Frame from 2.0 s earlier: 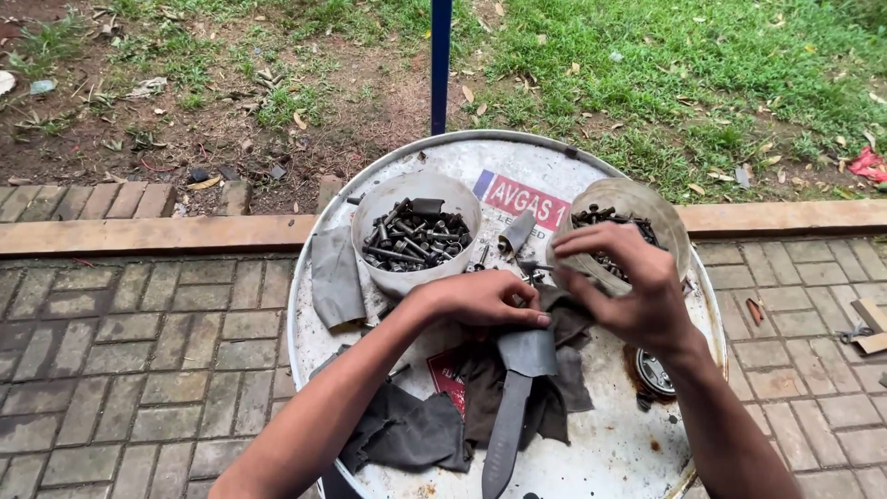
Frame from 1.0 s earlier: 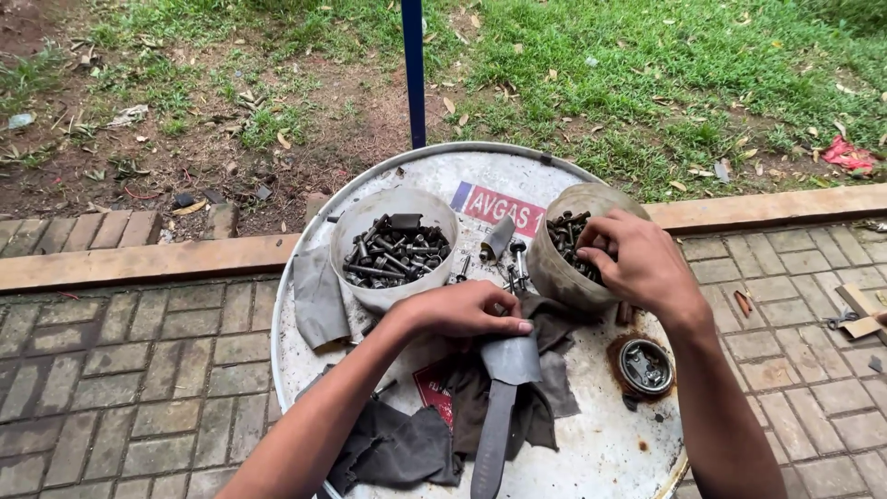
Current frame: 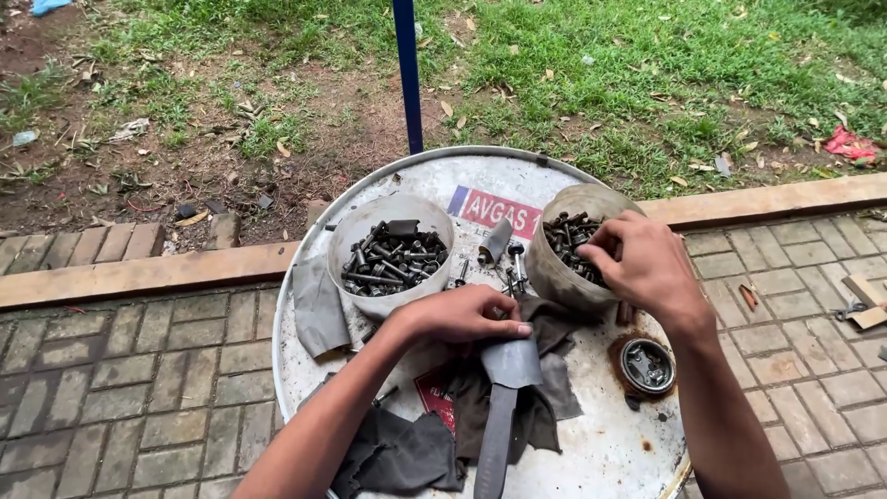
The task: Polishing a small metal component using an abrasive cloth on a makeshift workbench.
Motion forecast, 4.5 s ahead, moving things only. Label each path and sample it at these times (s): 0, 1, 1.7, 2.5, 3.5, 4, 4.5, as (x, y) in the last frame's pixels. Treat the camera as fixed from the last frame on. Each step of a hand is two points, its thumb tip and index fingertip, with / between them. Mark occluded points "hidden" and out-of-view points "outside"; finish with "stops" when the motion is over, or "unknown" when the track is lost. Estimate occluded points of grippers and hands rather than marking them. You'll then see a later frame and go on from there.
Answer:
small dark metal bolt: hidden (586, 223) (511, 365) (520, 353) (530, 338) (513, 357) (514, 352)
right hand: (584, 252)/(587, 253) (591, 220)/(587, 235) (505, 345)/(518, 348) (518, 357)/(518, 344) (535, 326)/(527, 340) (518, 365)/(525, 352) (518, 358)/(530, 348)

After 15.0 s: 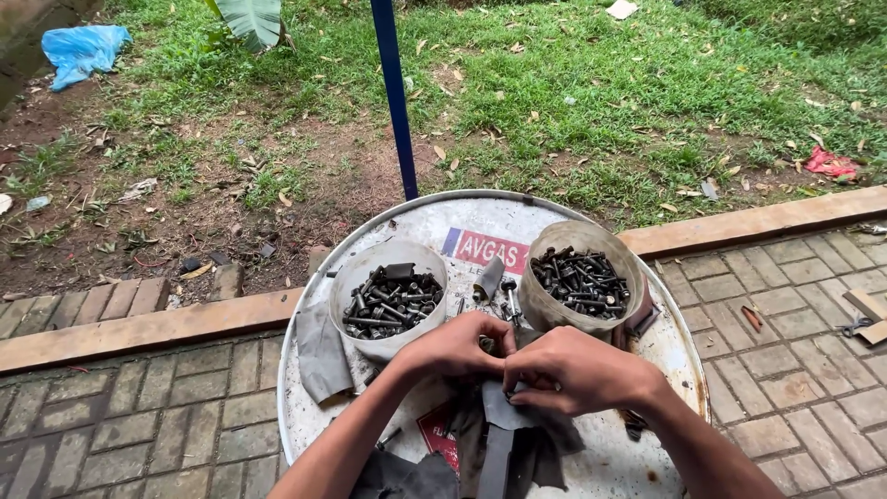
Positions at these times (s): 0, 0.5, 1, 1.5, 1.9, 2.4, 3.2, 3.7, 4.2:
small dark metal bolt: (510, 394) (509, 393) (508, 406) (509, 399) (508, 405) (506, 408) (506, 413) (504, 406) (508, 391)
left hand: (514, 371)/(507, 364) (514, 369)/(522, 356) (513, 363)/(512, 348) (513, 366)/(510, 351) (511, 363)/(512, 351) (514, 363)/(495, 349) stops
right hand: (510, 401)/(512, 393) (512, 398)/(509, 390) (509, 414)/(513, 407) (510, 407)/(507, 397) (507, 414)/(513, 403) (509, 414)/(515, 405) (507, 421)/(513, 410) (510, 410)/(509, 408) (512, 396)/(505, 389)

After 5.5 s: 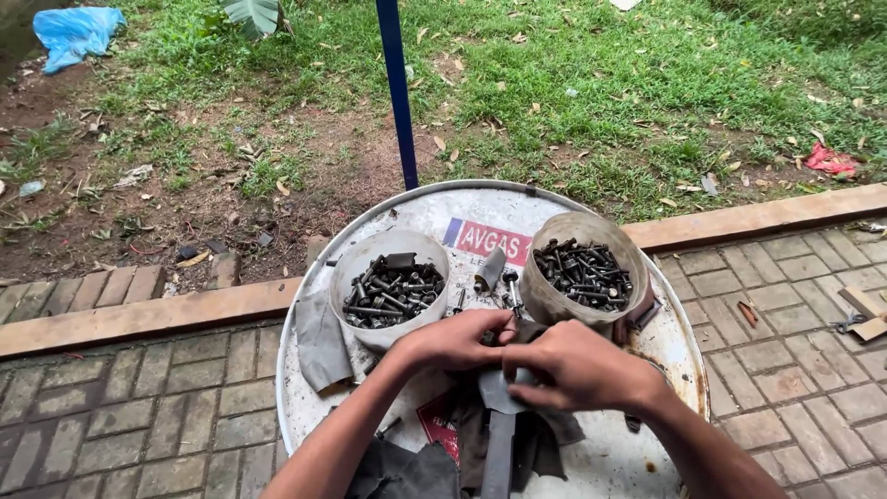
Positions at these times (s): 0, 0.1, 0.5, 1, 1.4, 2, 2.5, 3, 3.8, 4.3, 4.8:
small dark metal bolt: (510, 381) (512, 382) (506, 388) (509, 387) (512, 373) (513, 377) (515, 369) (508, 384) (504, 405) stops
right hand: (510, 388)/(504, 378) (511, 391)/(497, 374) (505, 395)/(504, 383) (509, 395)/(506, 383) (510, 382)/(514, 368) (514, 385)/(514, 371) (515, 374)/(519, 361) (507, 396)/(513, 378) (504, 402)/(508, 392) (502, 412)/(511, 393) (501, 409)/(512, 392)

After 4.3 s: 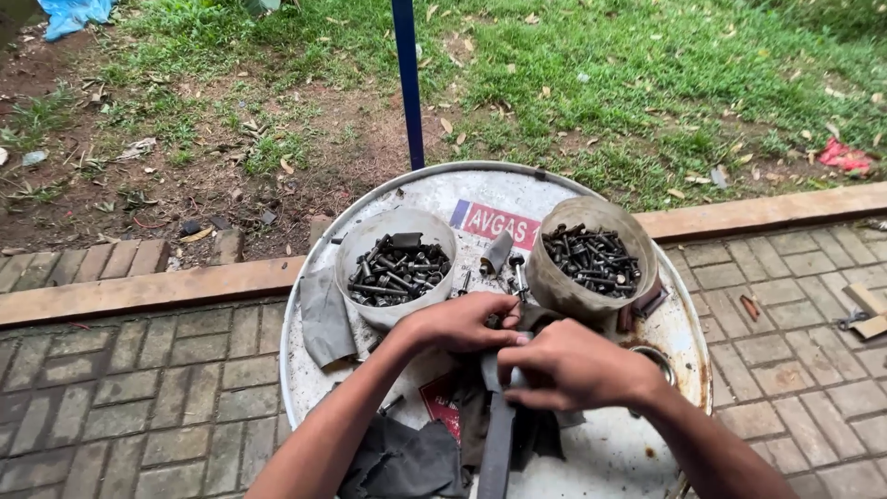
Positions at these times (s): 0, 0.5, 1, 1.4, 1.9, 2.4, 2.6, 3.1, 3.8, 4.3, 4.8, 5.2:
small dark metal bolt: (506, 388) (505, 387) (508, 370) (509, 369) (514, 358) (514, 359) (511, 369) (506, 383) (509, 365) (518, 354) (523, 357) (503, 390)
right hand: (505, 395)/(514, 377) (504, 392)/(516, 376) (506, 378)/(504, 366) (501, 379)/(515, 364) (514, 364)/(523, 351) (511, 366)/(521, 351) (506, 377)/(512, 357) (505, 392)/(519, 374) (507, 373)/(513, 356) (517, 357)/(526, 346) (521, 361)/(527, 350) (502, 394)/(510, 381)

